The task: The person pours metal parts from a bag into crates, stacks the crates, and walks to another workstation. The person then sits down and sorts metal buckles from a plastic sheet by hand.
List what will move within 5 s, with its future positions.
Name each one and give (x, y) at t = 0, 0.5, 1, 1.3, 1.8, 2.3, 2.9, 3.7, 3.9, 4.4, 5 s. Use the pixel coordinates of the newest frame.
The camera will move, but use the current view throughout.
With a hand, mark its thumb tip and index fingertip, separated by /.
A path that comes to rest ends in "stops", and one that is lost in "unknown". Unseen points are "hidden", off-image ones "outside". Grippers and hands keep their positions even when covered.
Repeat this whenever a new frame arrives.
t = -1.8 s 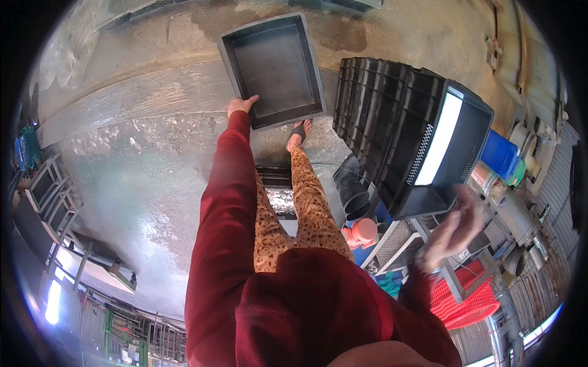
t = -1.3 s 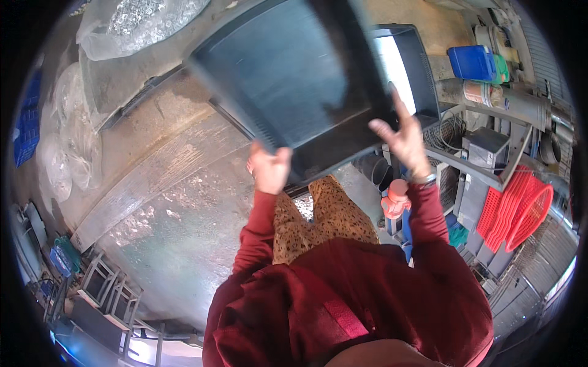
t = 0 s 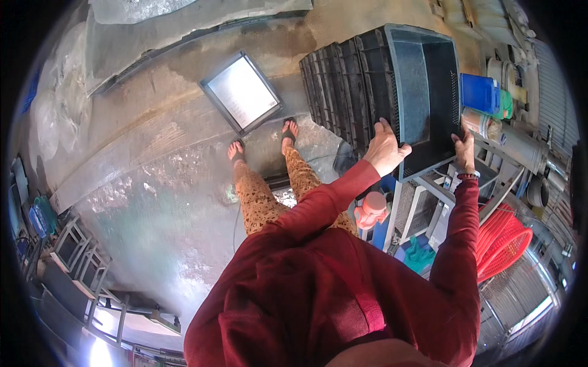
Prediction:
empty black plastic crate: (416, 99) (420, 100) (417, 103) (422, 118) (417, 118) (382, 128) stops
black crate with white liner: (242, 93) (242, 93) (242, 93) (242, 93) (242, 93) (237, 98) (237, 101) (468, 149) (469, 153) (461, 134) (463, 204)
left hand: (407, 146)/(380, 122) (406, 149)/(381, 124) (402, 147)/(380, 115) (396, 101)/(378, 81) (398, 44)/(393, 19) (243, 116)/(230, 127) (215, 134)/(215, 129) (426, 127)/(421, 124) (427, 121)/(416, 113) (423, 118)/(398, 121) (163, 183)/(168, 179)
right hand: (455, 140)/(462, 117) (452, 140)/(460, 119) (452, 128)/(462, 120) (455, 120)/(463, 112) (449, 126)/(457, 118) (485, 178)/(497, 163) (384, 189)/(405, 158) (473, 174)/(480, 174) (470, 178)/(478, 172) (460, 175)/(457, 160) (372, 54)/(385, 9)

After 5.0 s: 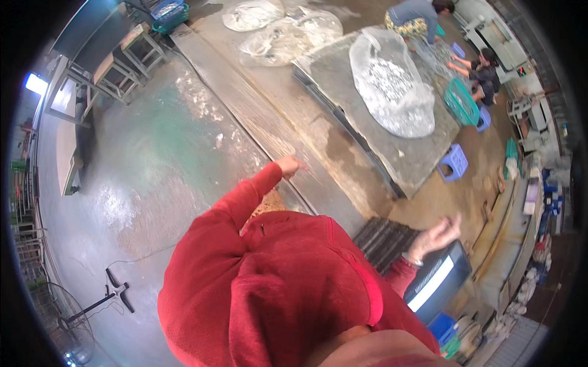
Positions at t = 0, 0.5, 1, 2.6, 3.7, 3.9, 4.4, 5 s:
left hand: (302, 167)/(304, 170) (216, 97)/(218, 89) (178, 16)/(177, 18) outside outside outside outside outside
right hand: (444, 218)/(454, 212) (343, 182)/(346, 186) (266, 13)/(266, 14) outside outside outside outside outside

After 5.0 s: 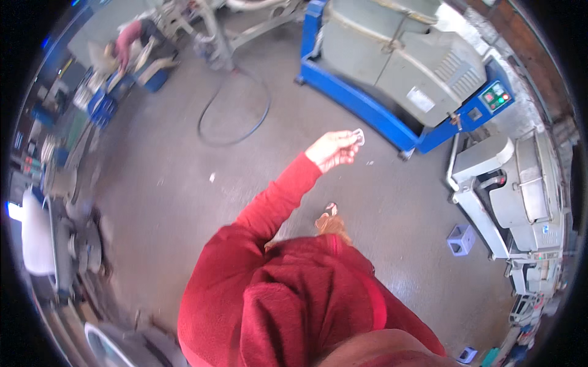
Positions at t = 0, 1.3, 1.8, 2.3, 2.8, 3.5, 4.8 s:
left hand: (354, 137)/(359, 140) outside (479, 121)/(479, 123) (518, 203)/(518, 204) (508, 302)/(511, 305) (507, 315)/(505, 314) (507, 351)/(506, 350)
right hand: (382, 272)/(380, 276) (397, 194)/(393, 191) (356, 251)/(356, 252) (418, 291)/(413, 296) (383, 287)/(375, 286) (461, 359)/(460, 358) (475, 360)/(472, 359)

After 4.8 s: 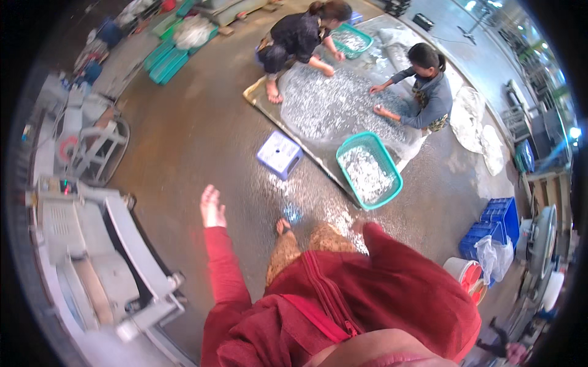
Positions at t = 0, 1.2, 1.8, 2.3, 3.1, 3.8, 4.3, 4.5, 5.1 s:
left hand: (216, 192)/(210, 185) (138, 49)/(141, 53) (180, 14)/(183, 10) (225, 2)/(227, 4) outside outside outside outside (374, 24)/(374, 26)
right hand: (348, 222)/(347, 220) (260, 149)/(262, 154) (236, 16)/(237, 15) (253, 34)/(256, 39) outside outside outside outside (395, 14)/(398, 17)

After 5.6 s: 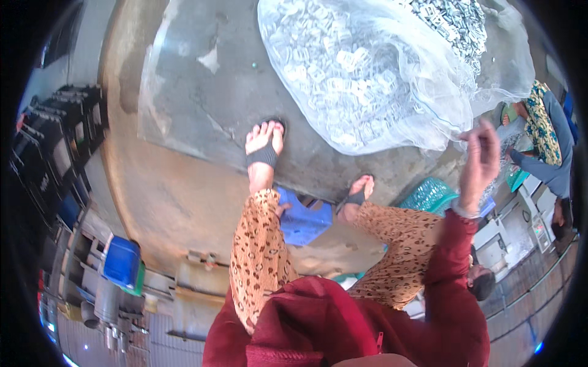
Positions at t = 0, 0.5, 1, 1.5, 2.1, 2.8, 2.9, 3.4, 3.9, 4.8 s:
small blue plastic stool: (303, 218) (286, 200) (297, 188) stops
translucent white sheet holding buckles: (386, 64) (386, 64) (425, 82) (445, 105) (401, 91) (354, 94) (367, 115) (367, 111) (363, 99) (357, 156)
left hand: (277, 130)/(270, 123) (270, 127)/(263, 117) (339, 112)/(418, 126) (341, 37)/(349, 35) (259, 135)/(286, 136) (230, 143)/(236, 138) (228, 156)/(239, 151) (237, 76)/(231, 70) (286, 134)/(282, 108) (372, 98)/(380, 70)
right hand: (472, 136)/(480, 121) (459, 108)/(485, 96) (359, 160)/(355, 138) (456, 175)/(460, 173) (350, 112)/(343, 102) (418, 129)/(416, 91) (327, 97)/(333, 72) (386, 198)/(384, 189) (411, 111)/(422, 103) (386, 88)/(411, 90)

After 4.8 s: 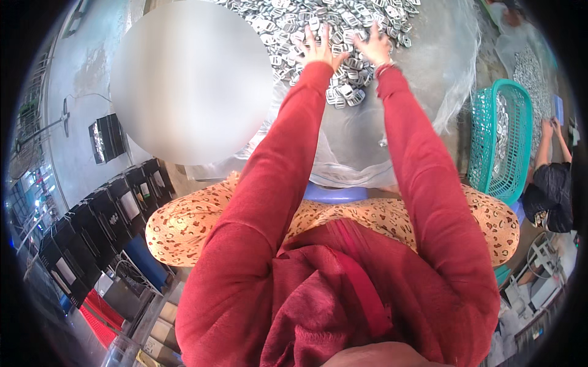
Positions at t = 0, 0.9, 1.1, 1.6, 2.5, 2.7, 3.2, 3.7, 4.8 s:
left hand: (349, 56)/(326, 27) (333, 90)/(326, 83) (307, 68)/(303, 69) (341, 75)/(335, 61) (360, 66)/(358, 46) (344, 93)/(357, 80) (305, 68)/(311, 71) (324, 91)/(310, 80) (320, 69)/(323, 61)
right hand: (350, 37)/(377, 23) (359, 74)/(358, 73) (354, 77)/(352, 72) (383, 77)/(367, 68) (528, 152)/(522, 108) (472, 68)/(463, 55) (353, 81)/(357, 69) (372, 72)/(359, 66) (372, 76)/(373, 53)

